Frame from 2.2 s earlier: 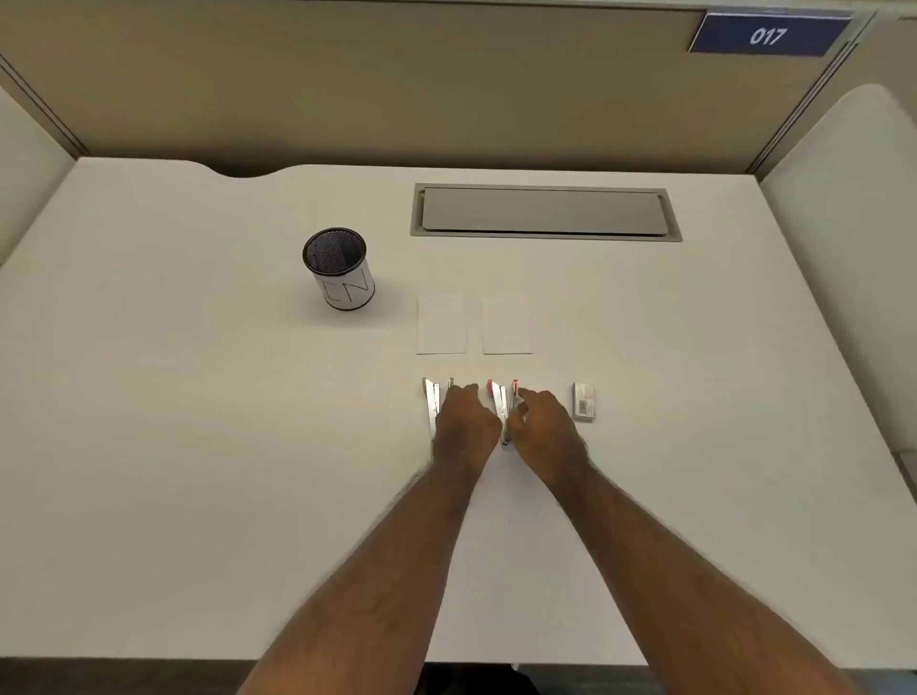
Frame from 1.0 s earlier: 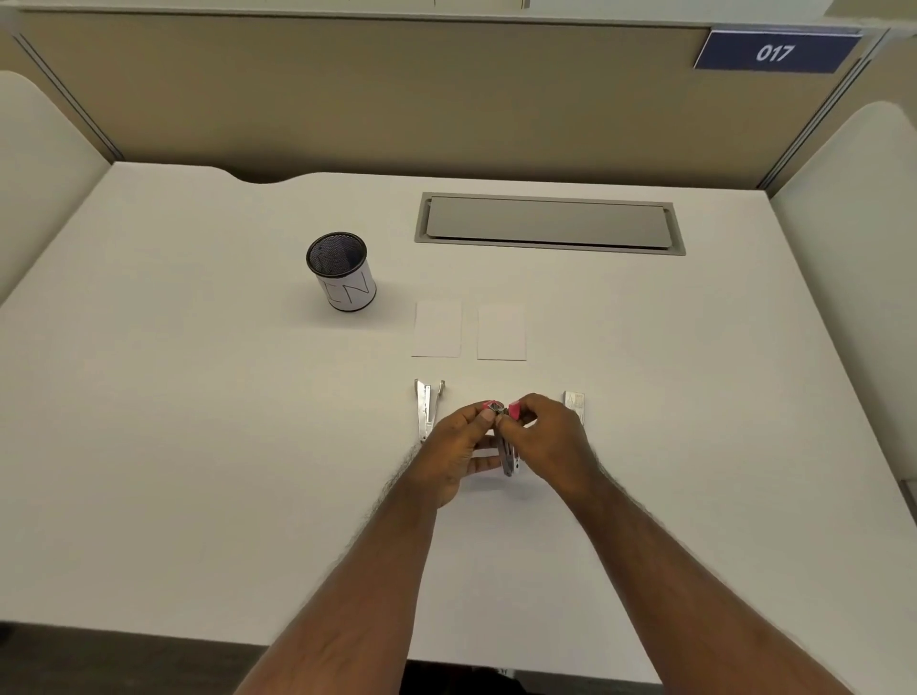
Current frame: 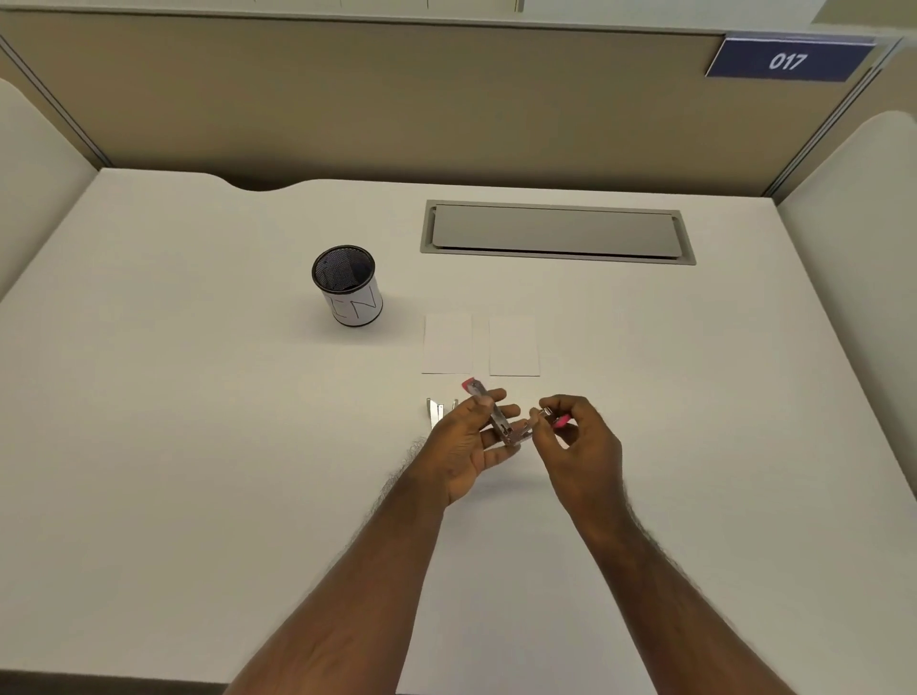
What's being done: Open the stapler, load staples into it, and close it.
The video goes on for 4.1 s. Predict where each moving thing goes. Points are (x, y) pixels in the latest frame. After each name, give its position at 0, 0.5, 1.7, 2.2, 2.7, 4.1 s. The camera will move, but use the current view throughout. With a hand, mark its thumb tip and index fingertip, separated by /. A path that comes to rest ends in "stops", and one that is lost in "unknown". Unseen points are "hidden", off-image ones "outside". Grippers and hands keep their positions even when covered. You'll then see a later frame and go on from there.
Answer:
pink-tipped metal stapler: (512, 428) (515, 409) (508, 468) (507, 478) (499, 460) (504, 469)
left hand: (491, 398)/(506, 399) (433, 376)/(497, 393) (502, 419)/(521, 415) (503, 427)/(520, 424) (493, 413)/(510, 405) (504, 420)/(520, 419)
right hand: (536, 417)/(541, 405) (572, 410)/(581, 390) (512, 426)/(502, 402) (515, 445)/(506, 438) (498, 469)/(503, 438) (521, 423)/(515, 425)

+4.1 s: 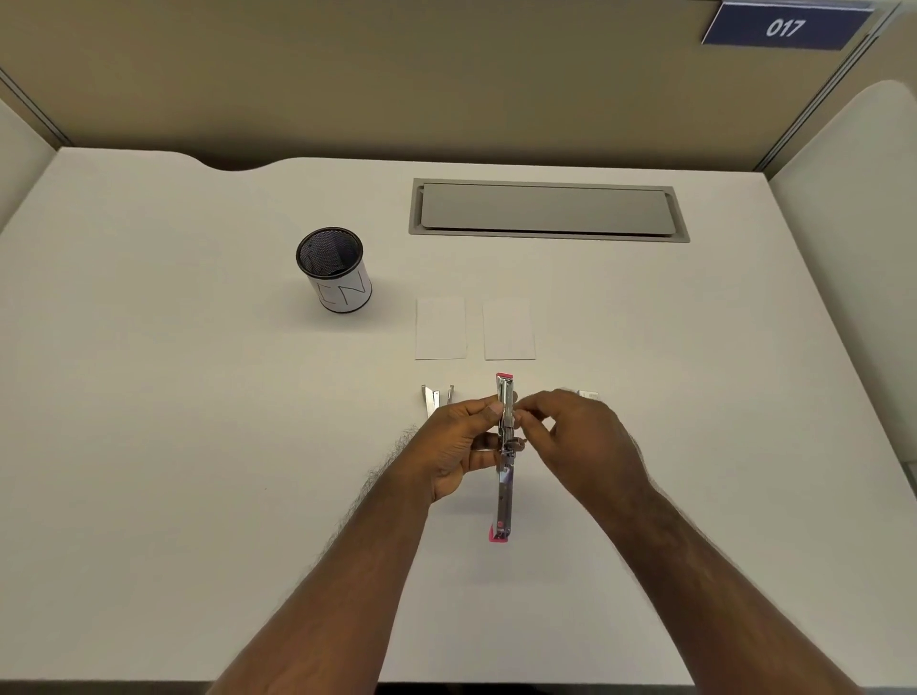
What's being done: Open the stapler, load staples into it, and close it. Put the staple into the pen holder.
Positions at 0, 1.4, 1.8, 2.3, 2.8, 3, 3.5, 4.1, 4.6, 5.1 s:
pink-tipped metal stapler: (506, 457) (498, 462) (509, 459) (514, 458) (506, 486) stops
small piece of staples: hidden (520, 425) (522, 446) (525, 426) (514, 411) (499, 395) (403, 345) (331, 274) hidden hidden
left hand: (502, 406)/(518, 405) (498, 419)/(506, 421) (502, 417)/(501, 440) (510, 416)/(507, 421) (444, 391)/(441, 368) (406, 396)/(394, 358) (362, 387)/(343, 352) (356, 373)/(340, 340) (354, 371)/(337, 336) (359, 379)/(345, 351)
right hand: (520, 410)/(514, 412) (522, 432)/(527, 432) (528, 429)/(523, 419) (525, 424)/(523, 419) (514, 411)/(514, 406) (499, 397)/(497, 393) (402, 348)/(403, 345) (335, 270)/(336, 269) (324, 259)/(329, 259) (342, 297)/(346, 285)

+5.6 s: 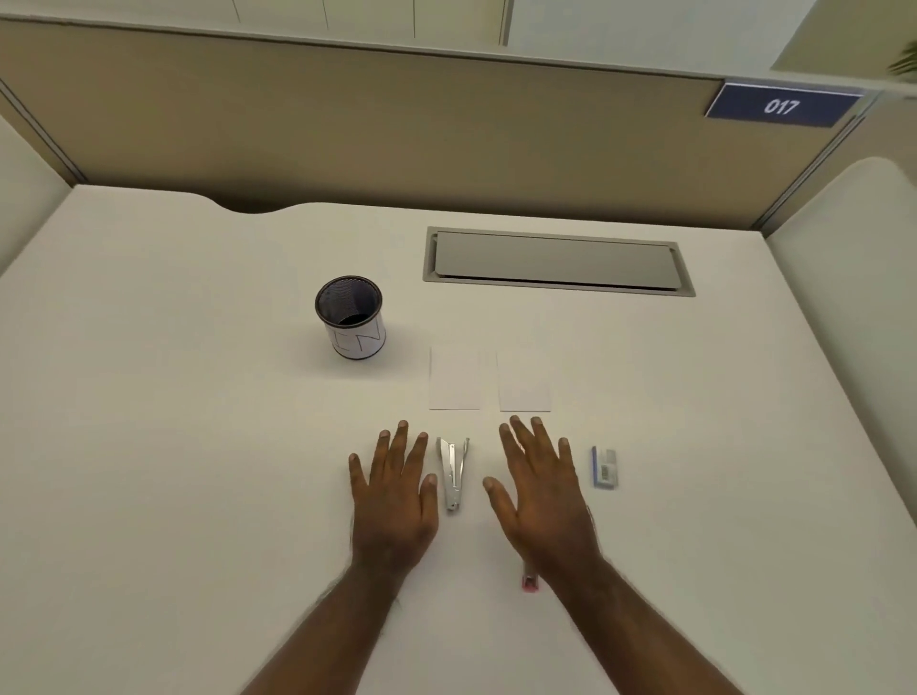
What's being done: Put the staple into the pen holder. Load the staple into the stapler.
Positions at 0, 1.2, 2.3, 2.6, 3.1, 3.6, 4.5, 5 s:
small blue and white staple box: (605, 467) (613, 457) (602, 443) (601, 444) (599, 452) (607, 464) (603, 451) (603, 448)
left hand: (427, 477)/(424, 437) (602, 450)/(600, 424) (592, 429)/(599, 420) (588, 430)/(598, 420) (585, 436)/(599, 428) (598, 448)/(609, 446) (608, 452)/(601, 433) (602, 442)/(603, 435)
right hand: (490, 476)/(504, 423) (607, 465)/(618, 448) (622, 484)/(627, 468) (635, 469)/(629, 457) (625, 474)/(625, 472) (627, 475)/(635, 490) (632, 469)/(639, 459) (645, 471)/(637, 468)

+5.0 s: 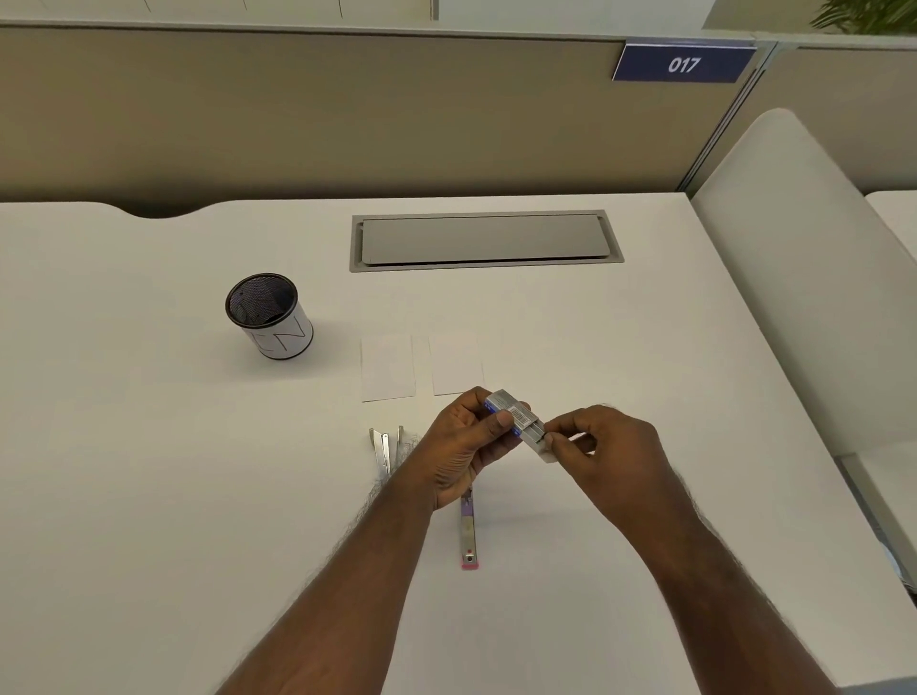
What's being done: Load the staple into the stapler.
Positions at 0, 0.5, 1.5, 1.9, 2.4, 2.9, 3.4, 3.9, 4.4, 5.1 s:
left hand: (510, 412)/(513, 405) (516, 421)/(517, 410) (509, 415)/(514, 407) (513, 418)/(516, 408) (521, 427)/(519, 416) (528, 436)/(522, 424) (517, 424)/(517, 414) (509, 411)/(503, 398) (524, 424)/(518, 409) (523, 424)/(517, 408)
right hand: (552, 436)/(543, 434) (555, 434)/(541, 435) (553, 438)/(540, 437) (546, 440)/(541, 444) (536, 440)/(556, 456) (547, 446)/(563, 462) (559, 430)/(570, 442) (564, 442)/(559, 443) (545, 438)/(535, 421) (573, 441)/(556, 440)

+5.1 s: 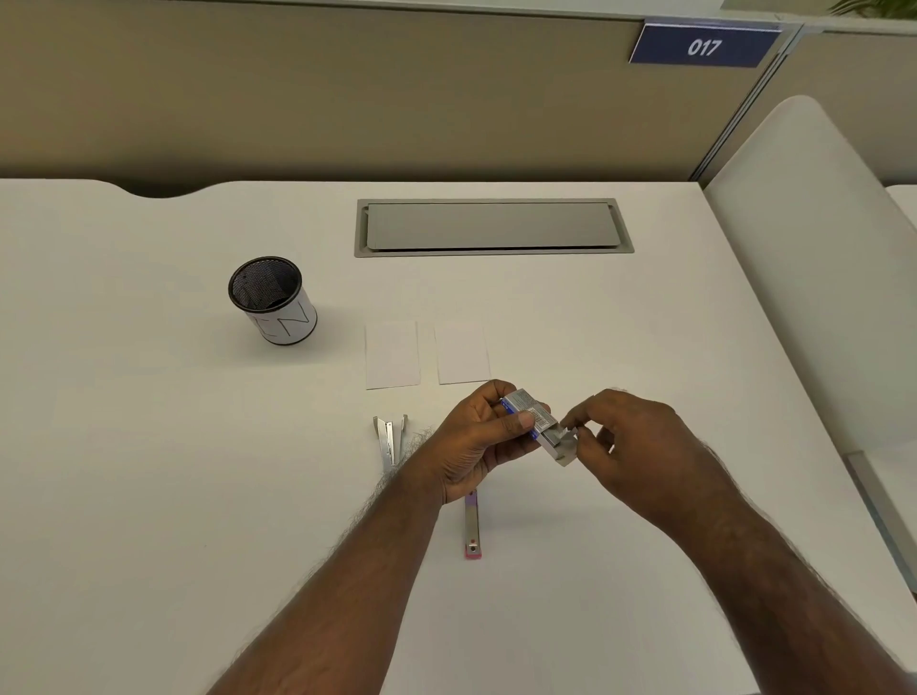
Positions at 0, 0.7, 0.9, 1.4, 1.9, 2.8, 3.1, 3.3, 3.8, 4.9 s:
strip of staples: hidden hidden hidden hidden hidden hidden hidden (575, 448) (599, 432) (586, 427)
left hand: (531, 415)/(526, 399) (537, 418)/(533, 402) (535, 420)/(531, 405) (536, 417)/(532, 401) (534, 415)/(528, 398) (538, 418)/(533, 397) (542, 419)/(548, 385) (542, 416)/(549, 387) (532, 408)/(540, 384) (546, 424)/(556, 396)
right hand: (583, 434)/(565, 432) (577, 435)/(561, 425) (571, 440)/(558, 434) (579, 431)/(552, 424) (601, 411)/(570, 409) (553, 450)/(555, 446) (557, 444)/(555, 440) (561, 444)/(554, 444) (572, 443)/(574, 435) (557, 444)/(556, 407)

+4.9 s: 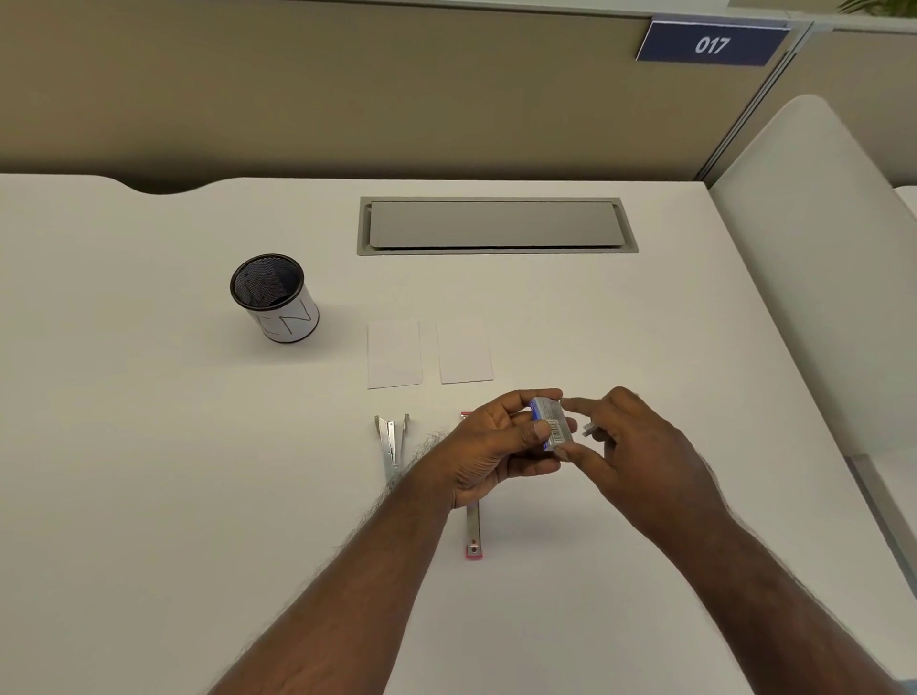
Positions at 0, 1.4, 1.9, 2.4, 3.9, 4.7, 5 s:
pink-tipped metal stapler: (473, 512) (473, 512) (468, 479) (468, 477) (488, 465) (493, 467) (497, 472)
small blue and white staple box: (550, 423) (547, 392) stops
strip of staples: (589, 428) (568, 412) (484, 469) (489, 465) (508, 426) stops
left hand: (549, 425)/(559, 397) (456, 442)/(467, 454) (461, 454)/(473, 454) (472, 449)/(473, 440) (501, 433)/(501, 420) (504, 434)/(506, 421) (508, 440)/(512, 422)
right hand: (560, 446)/(559, 408) (552, 402)/(553, 394) (479, 451)/(484, 474) (485, 445)/(485, 464) (505, 429)/(505, 420) (516, 425)/(511, 425) (513, 434)/(512, 433)

